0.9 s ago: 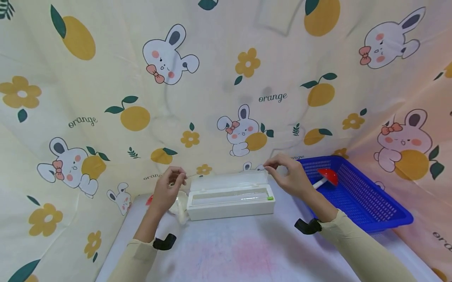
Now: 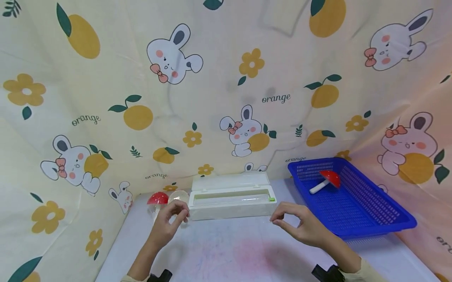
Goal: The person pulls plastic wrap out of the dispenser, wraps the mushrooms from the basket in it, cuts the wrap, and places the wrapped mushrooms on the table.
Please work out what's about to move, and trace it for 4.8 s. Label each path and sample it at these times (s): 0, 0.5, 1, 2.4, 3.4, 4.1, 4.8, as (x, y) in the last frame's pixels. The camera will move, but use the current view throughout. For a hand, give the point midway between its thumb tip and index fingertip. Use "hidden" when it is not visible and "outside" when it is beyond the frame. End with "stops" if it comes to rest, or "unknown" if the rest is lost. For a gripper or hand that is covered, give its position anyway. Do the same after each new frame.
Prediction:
clear plastic wrap sheet: (230, 211) (232, 224) (234, 233) (235, 240) (232, 234) stops
left hand: (192, 210) (198, 234) (202, 256) (207, 261) stops
right hand: (277, 221) (279, 247) (281, 260) (278, 267) (304, 186) (317, 178) (321, 184)

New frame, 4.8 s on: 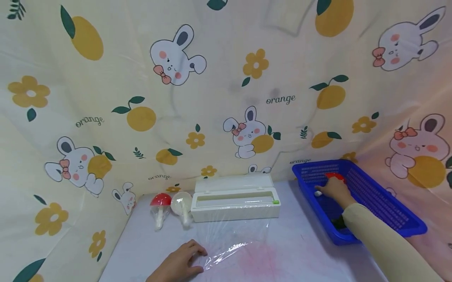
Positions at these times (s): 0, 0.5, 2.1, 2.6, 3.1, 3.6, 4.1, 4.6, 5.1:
red-capped toy mushroom: (332, 181) (333, 182) hidden (318, 165) (289, 172) (246, 196) (224, 218) (231, 233) (231, 233)
clear plastic wrap sheet: (234, 237) (233, 236) (234, 236) (233, 236) (233, 236) (232, 236) (231, 238) (222, 247) (226, 243)

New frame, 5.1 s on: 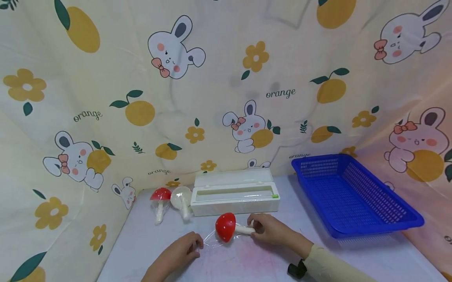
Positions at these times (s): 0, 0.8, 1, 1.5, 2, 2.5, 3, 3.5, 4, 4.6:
red-capped toy mushroom: (230, 227) (231, 228) (231, 227) (232, 224) (230, 222) (231, 221) (230, 217) (229, 208) (224, 195) (222, 177)
clear plastic wrap sheet: (226, 237) (235, 226) (236, 224) (237, 221) (236, 219) (237, 219) (236, 215) (237, 204) (234, 196) (232, 187)
left hand: (207, 251) (219, 226) (222, 221) (222, 221) (223, 221) (223, 220) (224, 218) (225, 210) (222, 198) (219, 179)
right hand: (254, 232) (256, 241) (256, 238) (256, 228) (252, 225) (249, 232) (253, 228) (254, 218) (250, 199) (249, 178)

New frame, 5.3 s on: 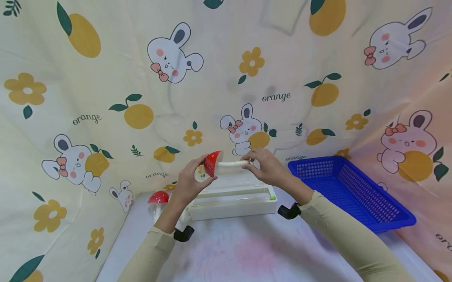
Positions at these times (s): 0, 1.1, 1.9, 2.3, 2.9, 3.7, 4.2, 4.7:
red-capped toy mushroom: (218, 164) (217, 158) (221, 206) (221, 225) (223, 232) (225, 229) (225, 226) (225, 223)
clear plastic wrap sheet: (230, 180) (230, 177) (232, 203) (232, 217) stops
left hand: (216, 166) (215, 161) (219, 207) (220, 224) (223, 230) (224, 227) (223, 222) (224, 223)
right hand: (246, 165) (247, 158) (251, 204) (251, 224) (250, 236) (249, 238) (250, 234) (251, 232)

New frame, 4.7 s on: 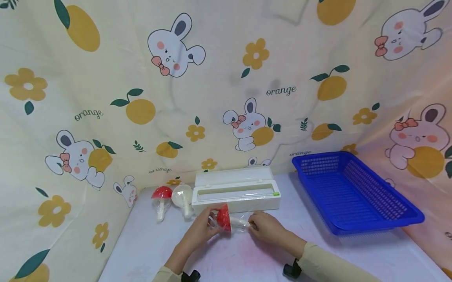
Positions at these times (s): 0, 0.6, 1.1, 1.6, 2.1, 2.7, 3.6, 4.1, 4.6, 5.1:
red-capped toy mushroom: (228, 219) (232, 213) (231, 206) (228, 197) (225, 188) (225, 174) (225, 159) (225, 155) (224, 156) (226, 177)
clear plastic wrap sheet: (237, 215) (239, 211) (239, 202) (236, 196) (234, 189) (234, 182) (234, 174) (233, 171) (233, 172) (234, 184)
left hand: (227, 219) (229, 210) (227, 204) (225, 198) (223, 189) (223, 176) (222, 162) (221, 158) (221, 160) (223, 180)
right hand: (254, 228) (254, 227) (257, 212) (254, 200) (251, 191) (250, 171) (250, 156) (250, 151) (252, 152) (255, 174)

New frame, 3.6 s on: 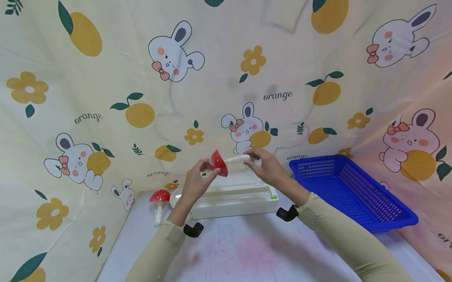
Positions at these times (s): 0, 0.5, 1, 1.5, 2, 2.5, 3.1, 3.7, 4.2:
red-capped toy mushroom: (223, 162) (223, 157) (222, 159) (224, 179) (226, 199) (227, 222) (229, 230) (229, 223) (228, 221)
clear plastic wrap sheet: (232, 177) (231, 174) (231, 175) (232, 186) (233, 198) (235, 214) (236, 219) (235, 217) (235, 215)
left hand: (220, 165) (220, 160) (219, 162) (221, 182) (222, 203) (223, 224) (225, 230) (225, 222) (224, 222)
right hand: (248, 159) (248, 154) (250, 155) (253, 176) (254, 200) (254, 225) (254, 234) (253, 228) (253, 224)

